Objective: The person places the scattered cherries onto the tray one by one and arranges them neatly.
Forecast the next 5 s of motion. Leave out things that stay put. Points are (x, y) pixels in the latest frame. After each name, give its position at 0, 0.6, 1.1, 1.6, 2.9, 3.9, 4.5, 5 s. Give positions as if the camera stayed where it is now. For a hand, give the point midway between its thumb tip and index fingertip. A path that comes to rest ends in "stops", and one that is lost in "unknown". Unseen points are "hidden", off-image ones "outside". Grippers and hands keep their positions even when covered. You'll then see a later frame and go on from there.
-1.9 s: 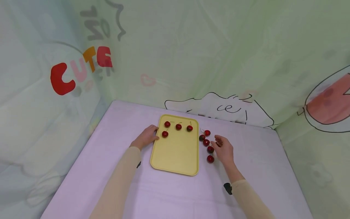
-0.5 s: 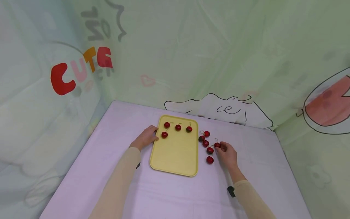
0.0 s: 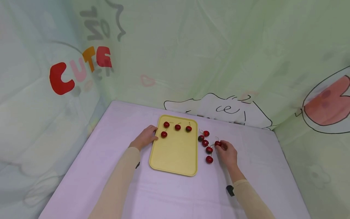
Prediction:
red cherry: (218, 144) (211, 135) (198, 130) (184, 132) (177, 136) stops
right hand: (227, 143) (219, 134) (206, 130) (192, 132) (186, 135) (210, 139) (221, 153) (217, 156)

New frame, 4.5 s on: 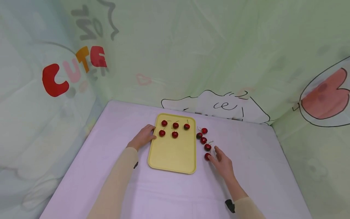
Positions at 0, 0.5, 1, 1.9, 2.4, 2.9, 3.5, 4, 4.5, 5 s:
red cherry: (208, 156) (208, 156) (208, 156) (203, 143) (194, 138) (189, 137) (187, 137) stops
right hand: (219, 150) (216, 154) (216, 155) (210, 142) (202, 137) (197, 135) (194, 136) (194, 135) (195, 134) (205, 132)

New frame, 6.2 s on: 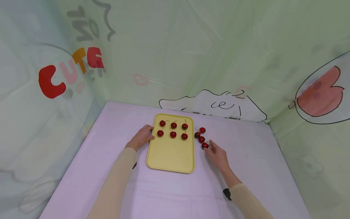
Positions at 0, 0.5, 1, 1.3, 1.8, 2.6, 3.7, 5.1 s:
red cherry: (205, 145) (205, 145) (206, 144) (206, 144) (206, 140) (181, 138) (159, 147) (158, 145)
right hand: (215, 144) (213, 143) (213, 142) (213, 142) (213, 138) (188, 136) (165, 146) (167, 143)

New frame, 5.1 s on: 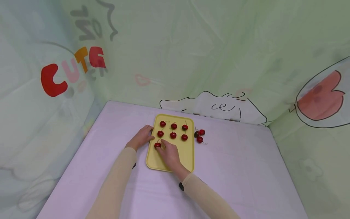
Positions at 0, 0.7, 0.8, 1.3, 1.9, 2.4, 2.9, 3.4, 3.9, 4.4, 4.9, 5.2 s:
red cherry: (200, 139) (200, 139) (200, 139) (200, 139) (199, 139) (200, 140) (199, 139) (200, 139) (191, 138) (177, 143) (172, 147) (170, 148)
right hand: (167, 144) (190, 139) (196, 138) (205, 138) (209, 139) (209, 139) (208, 139) (209, 139) (200, 138) (186, 143) (180, 147) (178, 148)

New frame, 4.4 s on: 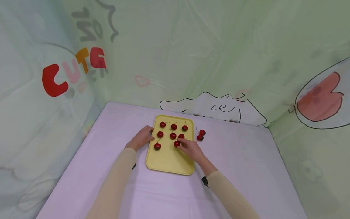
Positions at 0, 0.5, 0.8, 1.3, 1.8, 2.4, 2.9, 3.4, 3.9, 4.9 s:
red cherry: (177, 144) (171, 148) stops
right hand: (186, 143) (179, 148) (178, 149) (178, 148) (185, 140) (208, 132) stops

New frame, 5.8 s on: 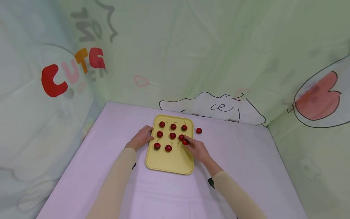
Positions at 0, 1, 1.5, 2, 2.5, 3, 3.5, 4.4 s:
right hand: (192, 141) (190, 147) (189, 147) (192, 145) (204, 135) (213, 133) (211, 131) (209, 127)

